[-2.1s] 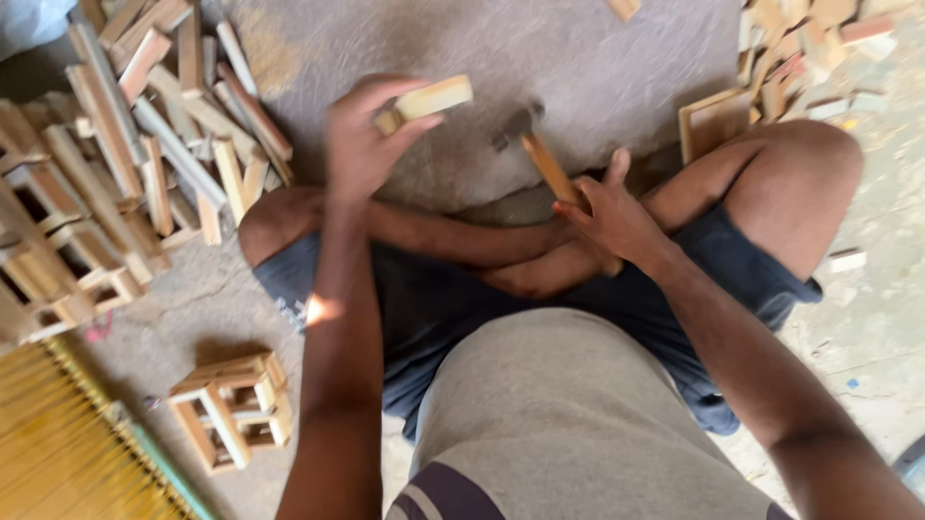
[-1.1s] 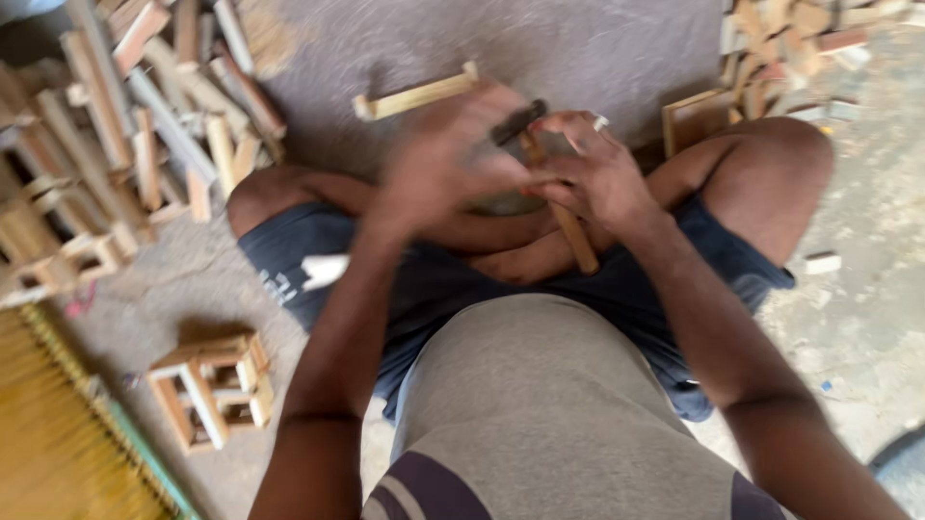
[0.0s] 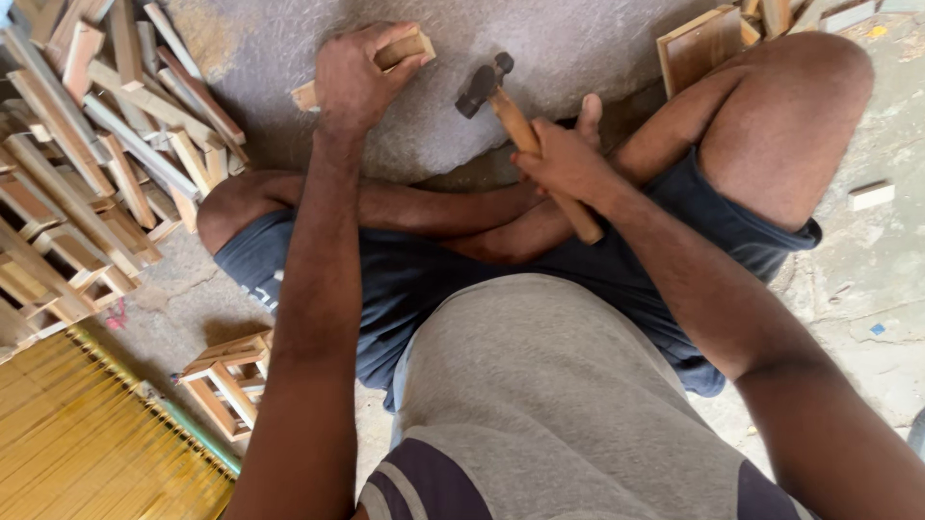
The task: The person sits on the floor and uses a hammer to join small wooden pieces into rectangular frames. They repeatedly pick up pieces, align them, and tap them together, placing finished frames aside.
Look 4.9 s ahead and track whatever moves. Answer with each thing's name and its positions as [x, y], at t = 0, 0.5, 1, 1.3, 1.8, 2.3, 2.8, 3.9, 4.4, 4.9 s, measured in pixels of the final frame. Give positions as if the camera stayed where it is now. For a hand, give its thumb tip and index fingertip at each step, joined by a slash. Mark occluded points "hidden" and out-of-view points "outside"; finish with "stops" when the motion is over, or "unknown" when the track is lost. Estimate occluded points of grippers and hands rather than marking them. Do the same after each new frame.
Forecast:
hammer with wooden handle: [523, 137] [596, 108] [551, 71] [535, 70] [531, 75] [504, 70] [452, 84] [527, 124] [524, 109] [529, 106]
U-shaped wooden frame piece: [367, 79] [371, 71] [353, 71] [360, 92] [357, 85] [351, 87] [346, 101] [221, 373] [285, 395] [281, 388]
brown wooden strip: [363, 72] [367, 61] [353, 62] [356, 85] [355, 78] [347, 79] [344, 95] [213, 364] [284, 394] [275, 390]
left hand: [427, 58]/[412, 22] [428, 56]/outside [321, 27]/[316, 4] [359, 82]/[318, 37] [407, 65]/[392, 32] [410, 66]/[394, 35] [411, 74]/[381, 47] [201, 384]/[187, 390] [265, 398]/[234, 414] [231, 312]/[208, 318]
right hand: [514, 157]/[527, 144] [538, 149]/[554, 119] [548, 130]/[562, 127] [525, 116]/[543, 125] [513, 118]/[517, 118] [503, 125]/[518, 115] [501, 142]/[506, 105] [528, 164]/[564, 158] [518, 152]/[554, 134] [524, 149]/[553, 135]

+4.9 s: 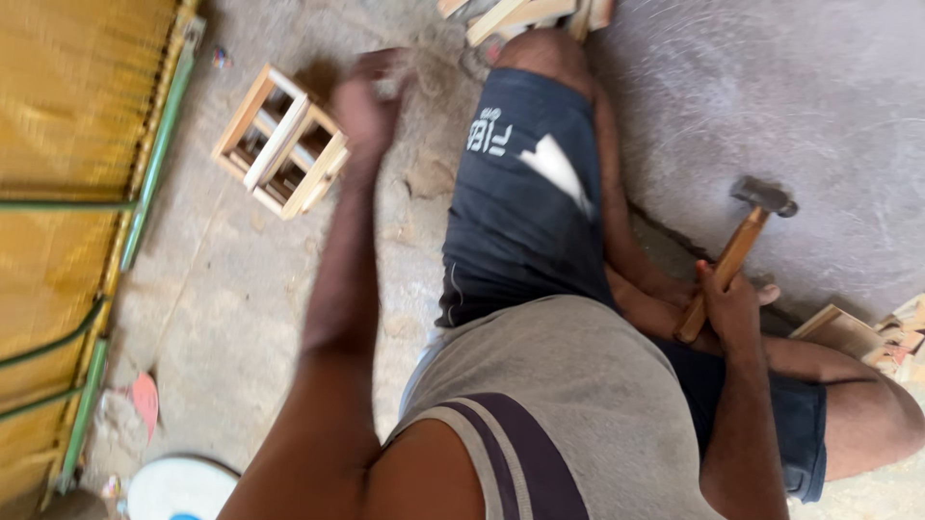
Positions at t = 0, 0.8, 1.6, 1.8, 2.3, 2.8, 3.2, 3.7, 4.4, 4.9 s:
hammer with wooden handle: [734, 251] [728, 262] [728, 262] [728, 262] [728, 262] [728, 262] [728, 262] [734, 259] [786, 245] [736, 298]
yellowish wooden strip: hidden outside [719, 80] [715, 85] [693, 68] [696, 85] [712, 93] [706, 100] [679, 106] [669, 132]
small wooden block: hidden hidden hidden outside [877, 209] [729, 134] [738, 136] [733, 145] [718, 148] [701, 75]
left hand: [411, 79]/[393, 56] outside [770, 13]/[768, 26] [764, 15]/[765, 30] [734, 12]/[739, 7] [729, 136]/[751, 105] [733, 146]/[760, 121] [730, 150]/[745, 127] [711, 143]/[723, 124] [689, 73]/[668, 57]
right hand: [703, 266]/[712, 278] [724, 285]/[739, 275] outside outside [893, 215]/[866, 201] [716, 150]/[734, 141] [717, 147]/[735, 139] [724, 261]/[722, 270] [742, 274]/[750, 276] outside

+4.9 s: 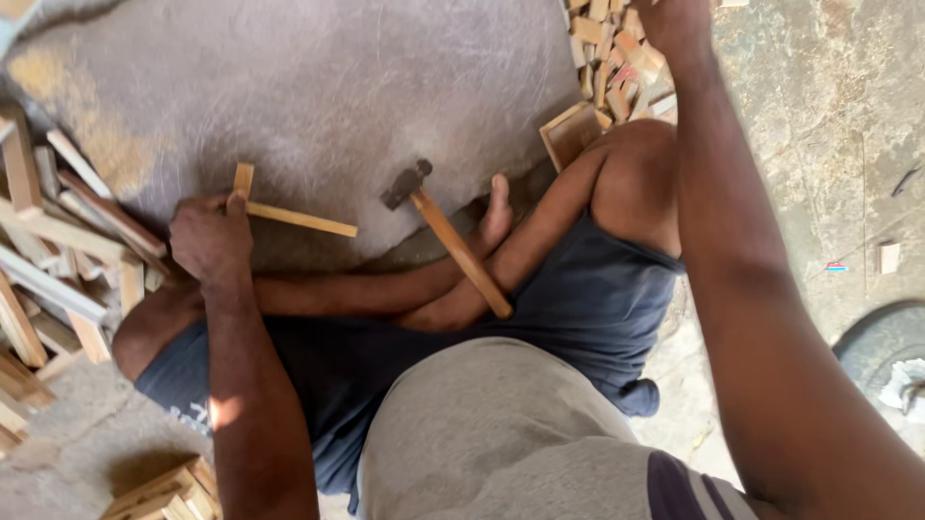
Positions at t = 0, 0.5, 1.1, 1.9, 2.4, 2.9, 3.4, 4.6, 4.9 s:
hammer with wooden handle: [451, 238] [451, 238] [451, 238] [451, 238] [451, 238] [451, 238] [400, 180] [451, 212] [442, 211]
yellowish wooden strip: [293, 218] [305, 218] [167, 228] [251, 201] [263, 205] [277, 206] [274, 207] [308, 190] [299, 194]
small wooden block: [243, 181] [255, 181] [238, 260] [218, 254] hidden hidden hidden [254, 223] [249, 232]
small wooden block: hidden hidden [319, 172] [318, 174] [315, 172] [324, 182] [327, 183] [347, 150] [341, 156]
left hand: [234, 196]/[213, 209] [266, 193]/[232, 181] [176, 177]/[143, 146] [287, 167]/[269, 143] [325, 188]/[306, 158] [326, 186]/[310, 165] [324, 187]/[307, 166] [259, 214]/[244, 198] [62, 222]/[34, 234]

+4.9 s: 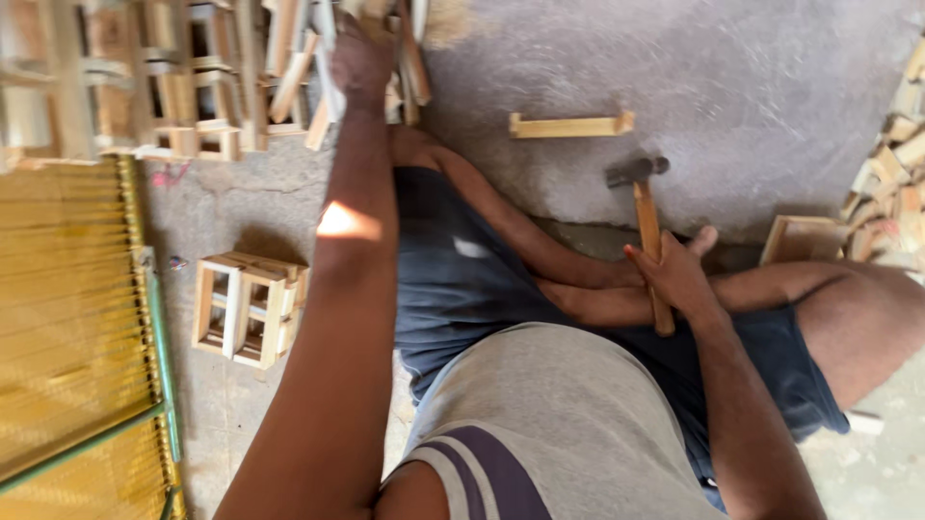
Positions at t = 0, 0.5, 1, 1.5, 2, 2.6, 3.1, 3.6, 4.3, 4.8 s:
hammer with wooden handle: [649, 231] [662, 231] [662, 231] [662, 231] [669, 220] [689, 188] [681, 176] [672, 204] [651, 191] [707, 191]
yellowish wooden strip: [571, 127] [571, 127] [571, 127] [571, 127] [566, 127] [558, 128] [557, 127] [533, 128] [532, 114] [532, 115]
pale whitish wooden strip: hidden [411, 38] [625, 168] [580, 110] [569, 120] [561, 121] [559, 121] [539, 120] [539, 109] [540, 110]
left hand: [387, 34]/[363, 29] [405, 59]/[414, 32] [623, 149]/[613, 110] [626, 118]/[632, 83] [615, 142]/[620, 113] [612, 142]/[608, 118] [606, 145]/[623, 73] [508, 105]/[502, 78] [586, 137]/[595, 110] [581, 135]/[578, 108]
right hand: [630, 253]/[654, 251] [654, 226]/[665, 209] [666, 213]/[640, 201] [717, 209]/[708, 201] [641, 223]/[660, 206] [656, 202]/[672, 193] [668, 213]/[684, 203] [645, 232]/[650, 244] [620, 223]/[620, 219] [660, 225]/[680, 208]

